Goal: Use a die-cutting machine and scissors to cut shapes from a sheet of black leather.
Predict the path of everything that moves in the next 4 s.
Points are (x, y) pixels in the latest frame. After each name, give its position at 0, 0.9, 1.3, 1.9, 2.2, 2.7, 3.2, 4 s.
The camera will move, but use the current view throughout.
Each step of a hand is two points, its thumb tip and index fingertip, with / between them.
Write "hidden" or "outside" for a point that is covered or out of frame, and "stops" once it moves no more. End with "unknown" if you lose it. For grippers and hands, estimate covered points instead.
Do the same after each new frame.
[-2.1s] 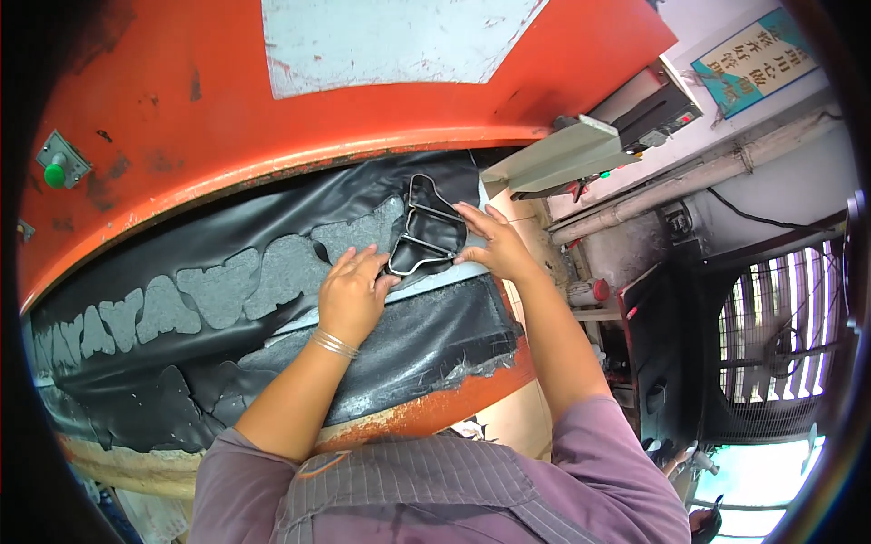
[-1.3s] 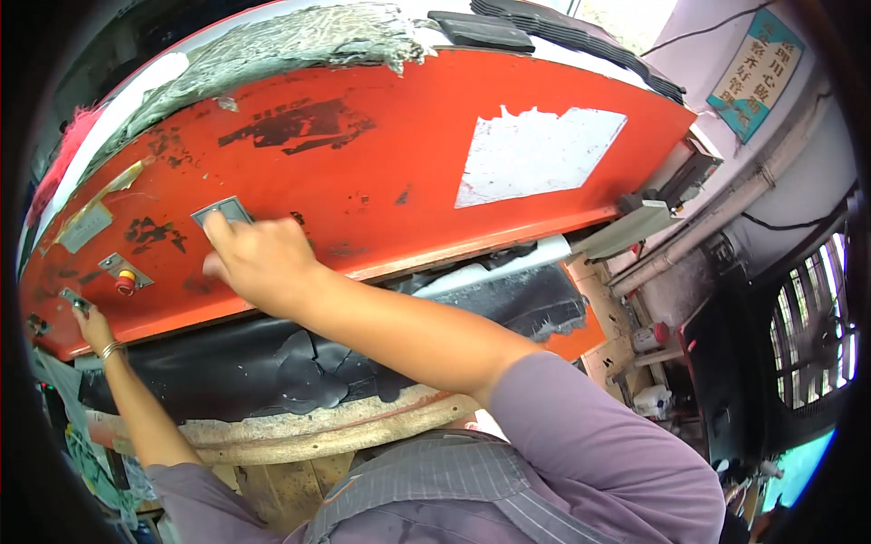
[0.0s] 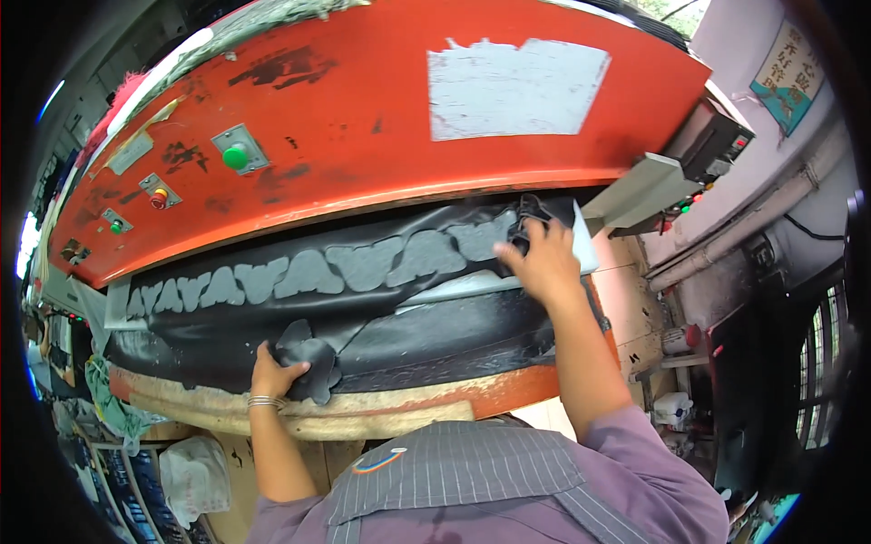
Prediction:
metal cutting die: (528, 226) (456, 442) (325, 446) (378, 437) (350, 396) stops
large black leather sheet: (340, 245) (340, 245) (340, 245) (340, 245) (340, 245) (354, 235) (358, 231) (333, 238)
stack of cut black leather pieces: (308, 360) (423, 448) outside hidden hidden hidden hidden hidden
left hand: (306, 369)/(270, 343) (443, 443)/(435, 423) outside/(305, 534) outside (224, 421)/(215, 405) (377, 313)/(364, 304) (343, 320)/(329, 324) (341, 370)/(339, 361)
right hand: (497, 260)/(529, 235) (465, 441)/(438, 411) (358, 442)/(346, 419) (400, 429)/(391, 408) (409, 257)/(427, 232) (435, 234)/(456, 209) (457, 233)/(482, 205) (211, 155)/(219, 133)

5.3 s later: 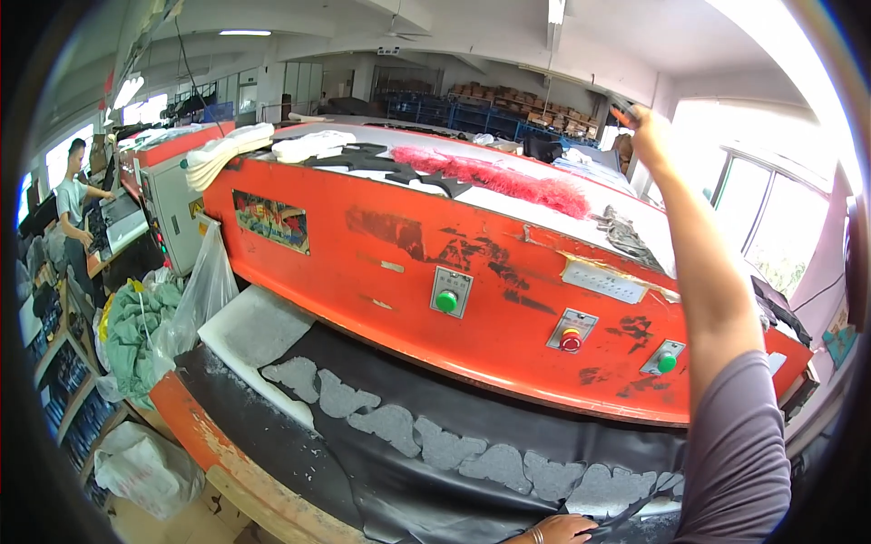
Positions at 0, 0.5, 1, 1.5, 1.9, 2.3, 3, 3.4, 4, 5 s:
orange-handled scissors: (623, 117) (650, 511) (606, 495) outside (641, 517) (636, 515) (592, 490) (548, 475) (413, 449) (285, 387)
large black leather sheet: (476, 415) (476, 415) (476, 415) (476, 415) (515, 402) (503, 402) (492, 402) (487, 398) (478, 394) (478, 394)
long black leather offcut strip: hidden hidden hidden hidden hidden hidden (484, 526) outside (239, 447) (212, 433)
left hand: (590, 539)/(593, 529) (555, 450)/(625, 475) (607, 485)/(613, 485) (624, 511)/(615, 491) (616, 515)/(598, 517) (603, 510)/(588, 519) outside outside (182, 386)/(161, 357) (202, 450)/(202, 460)
right hand: (636, 120)/(634, 119) (680, 510)/(667, 512) (597, 536)/(624, 508) (640, 540)/(643, 534) (647, 520)/(624, 532) (645, 518)/(617, 526) (589, 494)/(588, 508) (542, 486)/(538, 486) (382, 455)/(432, 462) (268, 391)/(321, 409)

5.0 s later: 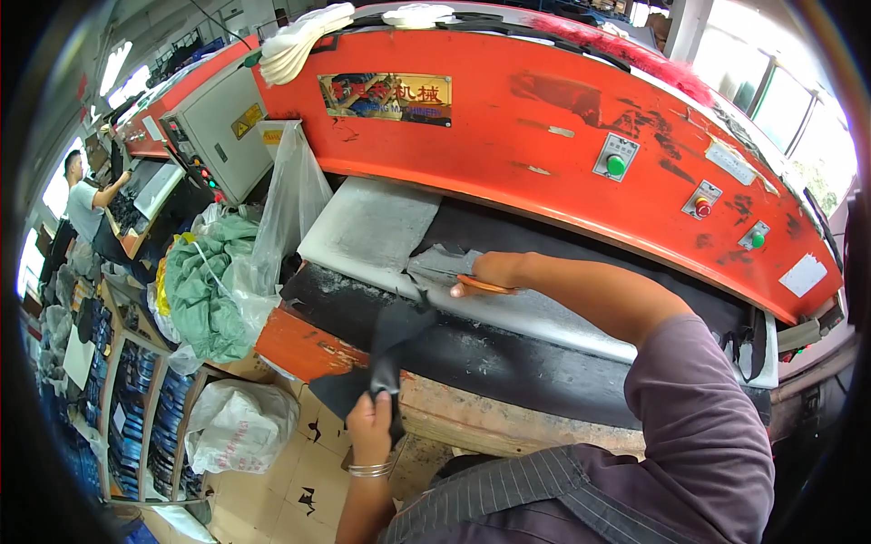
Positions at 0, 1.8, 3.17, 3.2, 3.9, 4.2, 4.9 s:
metal cutting die: (708, 414) (708, 414) (708, 414) (708, 414) (708, 414) (717, 419) (629, 345)
large black leather sheet: (572, 252) (572, 252) (624, 297) (624, 299) (616, 306) (592, 281) (592, 281)
long black leather offcut strip: (381, 367) (497, 43) stops
left hand: (383, 393)/(380, 405) (451, 50)/(449, 35) (398, 195)/(369, 204) (396, 196)/(367, 205) (409, 240)/(378, 232) (562, 264)/(548, 236) (407, 256)/(412, 239)
right hand: (453, 291)/(505, 296) (775, 300)/(780, 306) (752, 337)/(758, 338) (753, 340)/(759, 340) (778, 361)/(785, 356) (725, 410)/(736, 390) (634, 364)/(657, 316)

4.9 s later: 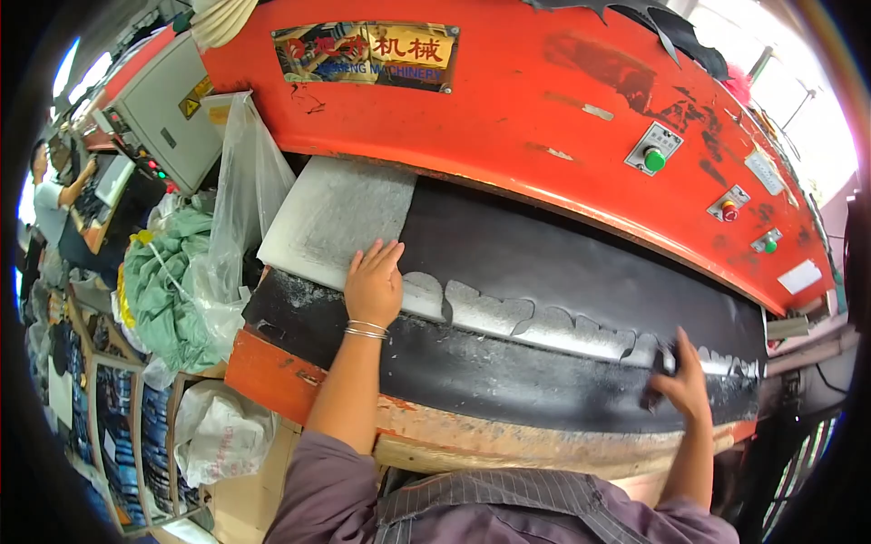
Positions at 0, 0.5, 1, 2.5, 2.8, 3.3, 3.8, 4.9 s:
metal cutting die: (661, 377) (405, 241) (417, 229) hidden hidden hidden (420, 227) (511, 233)
sliding press table with white cutting board: (524, 374) (524, 374) (524, 374) (524, 374) (524, 374) (523, 309) (530, 365) (530, 365)
left hand: (394, 267)/(399, 245) (373, 273)/(355, 235) (377, 270)/(359, 231) (721, 277)/(707, 276) (646, 302)/(624, 306) (507, 399)/(493, 396) (420, 289)/(408, 258) (464, 245)/(450, 203)
right hand: (656, 384)/(679, 330) (421, 267)/(386, 218) (441, 243)/(473, 217) (802, 280)/(800, 293) (801, 286)/(800, 288) (650, 213)/(670, 177) (417, 217)/(411, 213) (522, 275)/(538, 241)

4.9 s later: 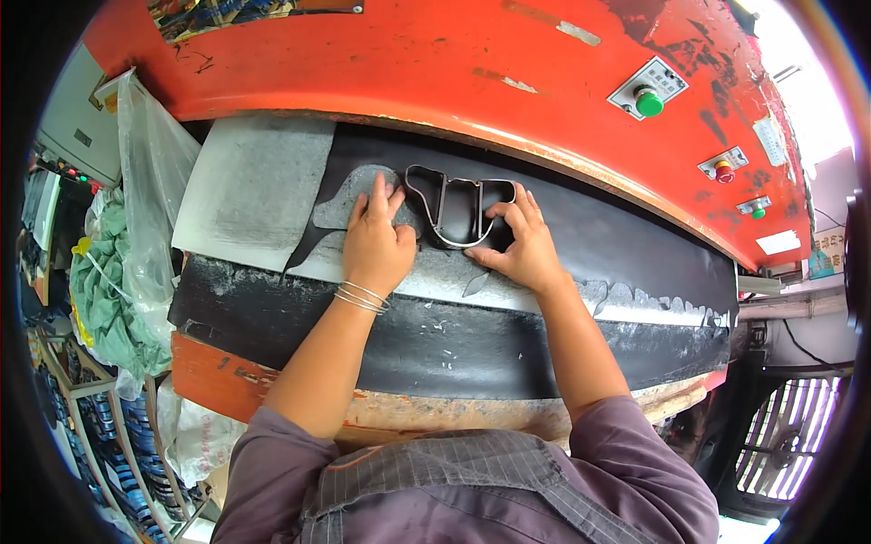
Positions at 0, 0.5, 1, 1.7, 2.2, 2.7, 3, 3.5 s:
metal cutting die: (459, 208) (495, 232) (495, 232) (495, 232) (499, 182) (534, 206) (536, 206) (535, 218)
sliding press table with white cutting board: (483, 340) (483, 340) (483, 340) (501, 284) (501, 328) stops
left hand: (399, 225)/(378, 173) (489, 237)/(484, 205) (688, 265)/(664, 270) (520, 405)/(503, 405) (447, 272)/(436, 232) (473, 232)/(474, 186) (466, 230)/(471, 186) (484, 223)/(486, 182)
right hand: (474, 256)/(493, 213) (653, 275)/(676, 236) (771, 258)/(780, 255) (568, 392)/(558, 376) (498, 158)/(488, 150) (551, 242)/(570, 200) (554, 249)/(568, 207) (619, 234)/(650, 201)

